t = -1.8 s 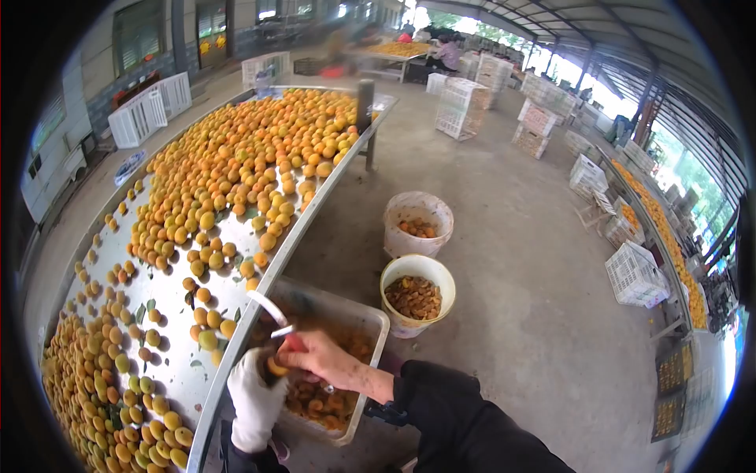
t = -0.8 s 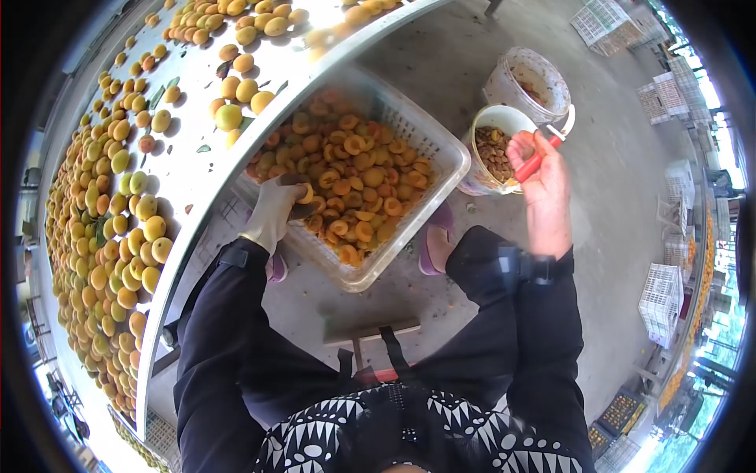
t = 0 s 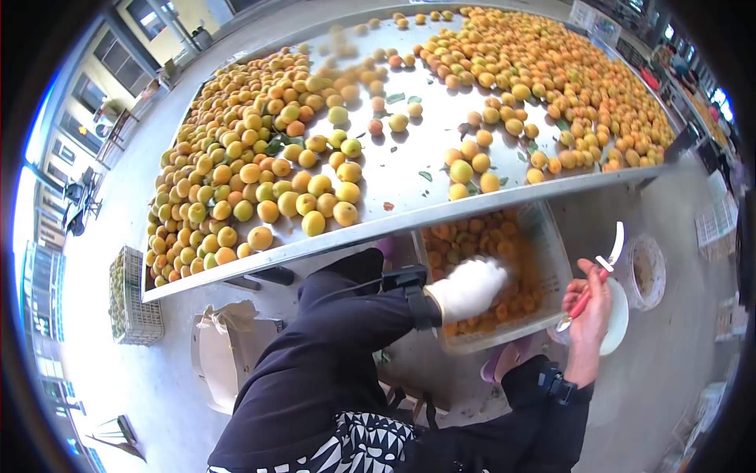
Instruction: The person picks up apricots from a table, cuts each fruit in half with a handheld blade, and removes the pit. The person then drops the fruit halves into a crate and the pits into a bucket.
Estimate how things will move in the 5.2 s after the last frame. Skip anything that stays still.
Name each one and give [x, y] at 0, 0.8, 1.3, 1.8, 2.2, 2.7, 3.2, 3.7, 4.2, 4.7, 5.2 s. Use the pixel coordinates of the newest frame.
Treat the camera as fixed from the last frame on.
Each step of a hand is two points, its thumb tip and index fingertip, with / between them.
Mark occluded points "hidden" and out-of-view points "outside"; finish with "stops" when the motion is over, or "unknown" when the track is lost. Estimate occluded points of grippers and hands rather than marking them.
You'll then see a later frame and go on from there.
red-handled curved pitting knife: [600, 274] [514, 230] [507, 229] [512, 230] [531, 228] [536, 394] [451, 469] outside [402, 457] [406, 418] [416, 405]
orange apricot with a blemish: hidden hidden [346, 88] [355, 71] [441, 138] [474, 352] [366, 469] outside outside [368, 409] [389, 384]
left hand: [486, 291]/[490, 281] [321, 127]/[323, 120] [346, 88]/[353, 79] [349, 66]/[356, 61] [398, 100]/[453, 114] [441, 341]/[494, 318] outside/[402, 415] outside/[352, 427] outside/[352, 421] [326, 404]/[391, 375] [352, 357]/[402, 365]
right hand: [598, 266]/[585, 263] [495, 232]/[492, 235] [491, 232]/[491, 235] [494, 230]/[492, 233] [501, 221]/[496, 217] [528, 404]/[510, 387] outside/[445, 456] outside/[394, 472] [384, 451]/[405, 454] [387, 421]/[408, 426] [400, 410]/[422, 419]

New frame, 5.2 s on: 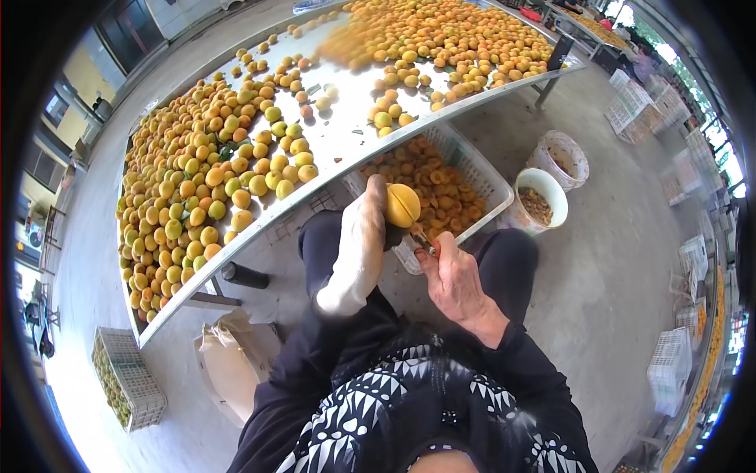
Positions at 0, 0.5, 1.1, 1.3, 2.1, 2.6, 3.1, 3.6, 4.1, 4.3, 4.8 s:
red-handled curved pitting knife: [425, 244] [426, 239] [426, 234] [429, 233] [460, 202] [445, 191] [449, 199] [468, 199] [514, 168] [543, 173] [561, 216]
orange apricot with a blemish: [400, 205] [402, 198] [400, 195] [404, 193] [421, 212] [426, 212] [429, 212] [432, 211] [430, 185] [444, 197] [473, 211]
left hand: [373, 183]/[402, 195] [375, 169]/[401, 194] [377, 164]/[405, 184] [378, 163]/[408, 184] [418, 190]/[420, 196] [431, 197]/[430, 206] [427, 195]/[437, 213] [414, 192]/[435, 204] [408, 155]/[443, 172] [423, 162]/[453, 184] [445, 170]/[481, 196]
right hand: [416, 255]/[435, 254] [418, 251]/[438, 251] [419, 244]/[440, 244] [422, 243]/[440, 243] [451, 207]/[445, 225] [434, 186]/[439, 212] [438, 194]/[448, 215] [454, 195]/[454, 206] [501, 161]/[496, 166] [526, 157]/[510, 163] [543, 190]/[523, 186]

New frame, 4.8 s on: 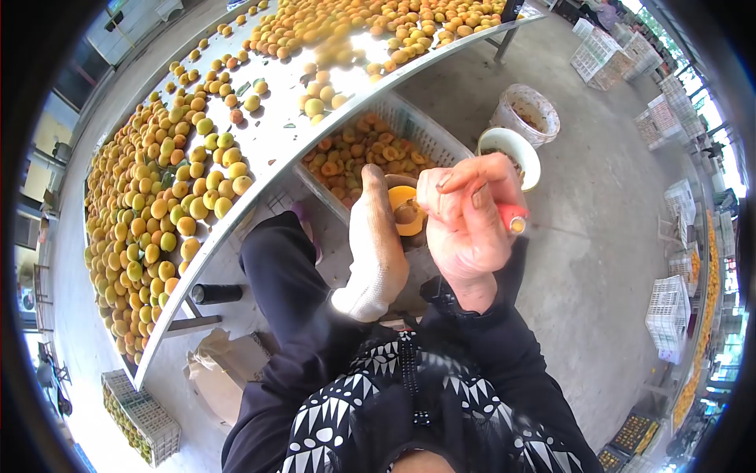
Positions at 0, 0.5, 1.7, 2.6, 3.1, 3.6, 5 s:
red-handled curved pitting knife: [514, 220] [506, 160] [420, 188] [552, 136] [475, 104] [423, 119] [464, 107]
orange apricot with a blemish: [405, 210] [402, 197] [395, 177] hidden hidden hidden hidden
left hand: [359, 169]/[416, 187] [372, 161]/[406, 186] [385, 167]/[393, 164] [366, 173]/[359, 175] [386, 134]/[391, 143] [265, 102]/[261, 110] [383, 38]/[376, 14]
right hand: [482, 187]/[455, 181] [471, 130]/[453, 147] [389, 195]/[380, 199] [537, 134]/[539, 138] [447, 111]/[444, 115] [401, 131]/[400, 133] [444, 109]/[432, 116]

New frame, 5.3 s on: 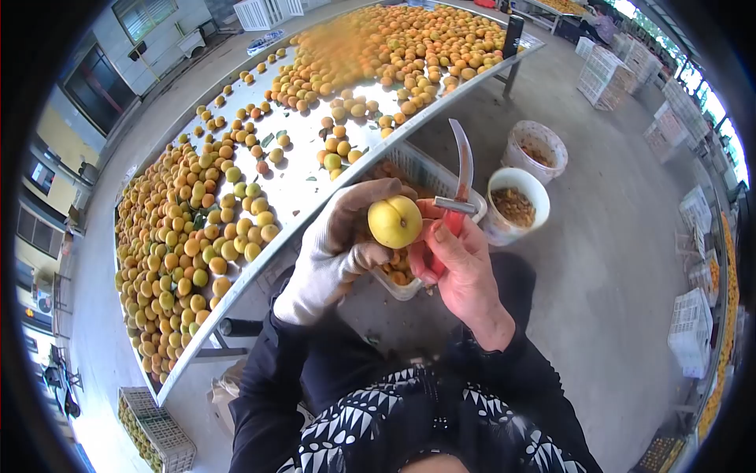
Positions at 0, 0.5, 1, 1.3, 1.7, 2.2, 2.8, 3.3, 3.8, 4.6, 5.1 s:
red-handled curved pitting knife: [456, 213] [424, 293] [340, 294] [307, 278] [299, 278] [306, 276] [318, 282] [295, 278] [300, 282] [359, 334] [353, 316]
yellow-green apricot: [395, 221] [335, 309] [279, 292] [280, 286] [283, 283] [288, 282] [301, 287] [289, 287] [273, 297] [292, 304] [301, 296]
left hand: [390, 258]/[392, 182] [360, 348]/[322, 267] [292, 299]/[269, 278] [293, 293]/[269, 272] [300, 293]/[272, 271] [303, 292]/[275, 270] [313, 299]/[286, 275] [303, 298]/[275, 274] [289, 316]/[266, 280] [314, 331]/[274, 282] [309, 319]/[291, 270]
right hand: [443, 213]/[411, 211] [406, 309]/[397, 308] [335, 308]/[342, 303] [305, 287]/[308, 278] [303, 284]/[301, 276] [311, 280]/[309, 271] [323, 284]/[319, 276] [289, 286]/[310, 286] [300, 278]/[306, 314] [352, 345]/[360, 335] [354, 328]/[365, 320]

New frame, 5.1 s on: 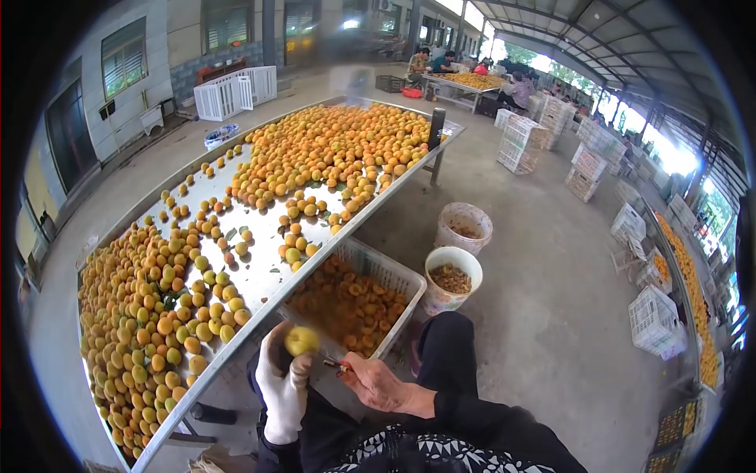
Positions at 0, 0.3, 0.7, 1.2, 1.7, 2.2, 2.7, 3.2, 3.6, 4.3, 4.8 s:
red-handled curved pitting knife: [337, 367] [340, 356] [349, 347] [349, 345] [348, 346] [344, 344] [346, 340] [347, 344] [342, 345] [381, 291] [354, 240]
yellow-green apricot: [301, 342] [311, 333] [325, 323] [325, 324] [324, 325] [317, 319] [326, 319] [323, 320] [319, 322] [345, 300] hidden
left hand: [312, 355]/[289, 325] [303, 335]/[308, 322] [316, 319]/[323, 313] [303, 313]/[326, 321] [297, 313]/[308, 312] [299, 307]/[314, 304] [309, 307]/[321, 305] [297, 300]/[323, 304] [302, 307]/[314, 311] [337, 279]/[339, 284] [352, 238]/[352, 238]
right hand: [339, 376]/[347, 369] [341, 366]/[355, 358] [348, 357]/[365, 354] [347, 356]/[364, 354] [345, 357]/[361, 358] [341, 352]/[359, 353] [345, 349]/[363, 350] [348, 354]/[367, 355] [344, 356]/[360, 354] [373, 295]/[369, 310] [345, 238]/[339, 250]

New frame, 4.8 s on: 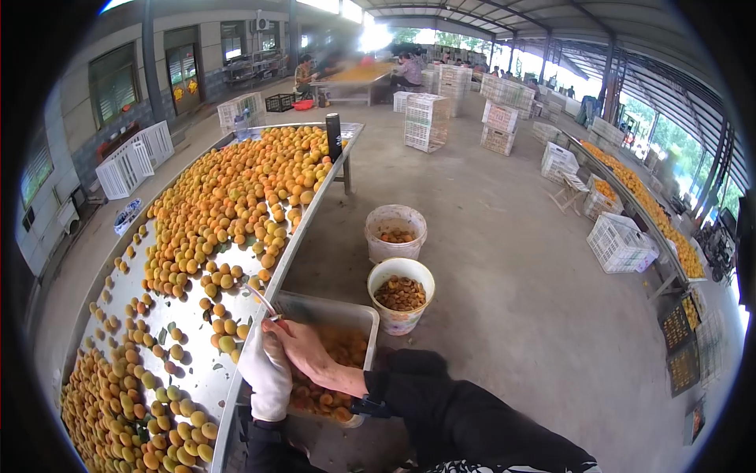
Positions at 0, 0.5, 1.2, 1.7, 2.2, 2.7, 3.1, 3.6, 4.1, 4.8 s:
red-handled curved pitting knife: [278, 318] [281, 314] [286, 312] [285, 321] [291, 334] [297, 337] [292, 324] [288, 337] [300, 347] [286, 321]
left hand: [271, 330]/[273, 322] [264, 318]/[282, 319] [272, 317]/[286, 316] [271, 327]/[287, 324] [282, 337]/[298, 334] [289, 341]/[305, 338] [275, 331]/[293, 329] [279, 342]/[296, 338] [297, 351]/[311, 348] [263, 329]/[275, 328]
right hand: [266, 323]/[266, 334] [274, 317]/[289, 326] [278, 313]/[287, 323] [281, 322]/[296, 327] [291, 337]/[302, 338] [296, 340]/[306, 340] [287, 334]/[300, 334] [289, 342]/[300, 341] [300, 352]/[310, 348] [280, 326]/[289, 330]

